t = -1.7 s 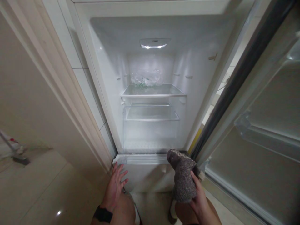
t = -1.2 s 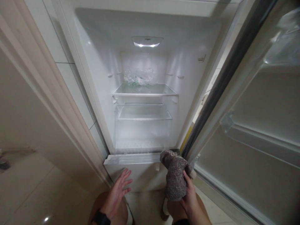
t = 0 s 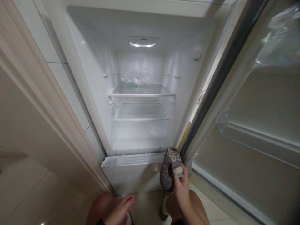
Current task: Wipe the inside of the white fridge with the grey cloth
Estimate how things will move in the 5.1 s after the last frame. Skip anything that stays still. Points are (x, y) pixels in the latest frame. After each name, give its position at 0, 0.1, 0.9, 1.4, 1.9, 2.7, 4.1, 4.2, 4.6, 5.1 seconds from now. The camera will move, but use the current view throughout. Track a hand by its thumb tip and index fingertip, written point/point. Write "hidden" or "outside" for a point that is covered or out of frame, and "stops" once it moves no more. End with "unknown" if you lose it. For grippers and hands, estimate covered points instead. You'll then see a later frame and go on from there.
grey patterned cloth: (171, 169) (170, 168) (168, 162) (166, 152) (167, 152) (166, 139) (172, 138) (172, 138) (171, 136) (172, 132)
left hand: (133, 198)/(135, 196) (135, 200)/(137, 198) (135, 174)/(139, 172) (129, 170)/(134, 165) (127, 167)/(130, 162) (125, 170)/(131, 163) stops
right hand: (175, 170)/(178, 164) (172, 170)/(177, 163) (170, 162)/(174, 155) (168, 148)/(171, 143) (169, 149)/(172, 143) (167, 137)/(170, 131) (176, 137)/(176, 132) (176, 137)/(176, 133) (175, 136)/(175, 132) (173, 134)/(178, 128)

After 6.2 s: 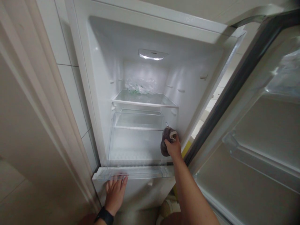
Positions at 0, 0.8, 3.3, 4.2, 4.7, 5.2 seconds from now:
grey patterned cloth: (168, 140) (169, 157) (149, 113) (167, 175) (170, 186) (171, 194)
left hand: (118, 185)/(126, 176) (119, 185)/(127, 176) (120, 185)/(127, 176) (120, 184)/(125, 176) (121, 182)/(124, 175) (123, 179)/(126, 174)
right hand: (166, 139)/(171, 132) (169, 157)/(171, 150) (148, 118)/(146, 110) (170, 191)/(166, 170) (169, 186)/(175, 179) unknown

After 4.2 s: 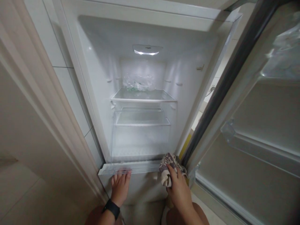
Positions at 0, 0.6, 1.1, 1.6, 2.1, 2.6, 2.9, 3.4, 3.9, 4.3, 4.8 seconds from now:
grey patterned cloth: (169, 168) (172, 179) (174, 185) (176, 193) (179, 193) (179, 196) (180, 181) (157, 156) (171, 157) (166, 153) (156, 150)
clear plastic fridge drawer: (140, 141) (141, 141) (139, 141) (141, 143) (144, 145) (147, 146) (146, 145) (146, 141) (148, 138) (152, 138) (150, 137)
left hand: (125, 178)/(129, 171) (126, 177)/(129, 170) (127, 174)/(130, 169) (128, 170)/(131, 169) (127, 167)/(131, 169) (129, 157)/(134, 161) (127, 151)/(134, 154) (134, 145)/(139, 145) (128, 141)/(136, 141) (128, 134)/(140, 138) (127, 133)/(136, 137)
right hand: (173, 183)/(168, 164) (171, 178)/(178, 172) unknown

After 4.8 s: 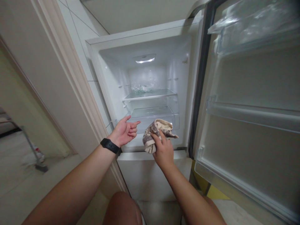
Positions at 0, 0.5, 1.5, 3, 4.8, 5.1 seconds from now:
grey patterned cloth: (157, 133) (158, 146) (168, 136) (167, 162) (167, 181) (162, 181)
clear plastic fridge drawer: (150, 121) (148, 120) (150, 119) (152, 123) (152, 138) (151, 139)
left hand: (132, 117)/(139, 121) (135, 122)/(138, 123) (135, 122)/(136, 121) (138, 126)/(138, 124) (134, 169)/(137, 163) (135, 169)/(137, 162)
right hand: (156, 146)/(151, 134) (159, 143)/(158, 141) (162, 137)/(173, 129) (166, 156)/(169, 149) (167, 178)/(173, 165) (161, 182)/(171, 169)

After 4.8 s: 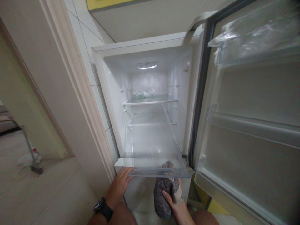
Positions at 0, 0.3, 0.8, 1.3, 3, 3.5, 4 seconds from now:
grey patterned cloth: (165, 191) (161, 192) (155, 197) (155, 202) (156, 194) (156, 180) (148, 174)
clear plastic fridge drawer: (151, 144) (150, 145) (146, 146) (143, 148) hidden (133, 156) (131, 155)
left hand: (131, 176)/(135, 170) (132, 177)/(136, 169) (149, 203)/(147, 169) (137, 194)/(144, 176) unknown
right hand: (165, 189)/(172, 175) (159, 192)/(170, 179) (151, 197)/(161, 178) (148, 207)/(158, 177) (156, 208)/(154, 191) (169, 198)/(143, 195) (153, 197)/(127, 191)

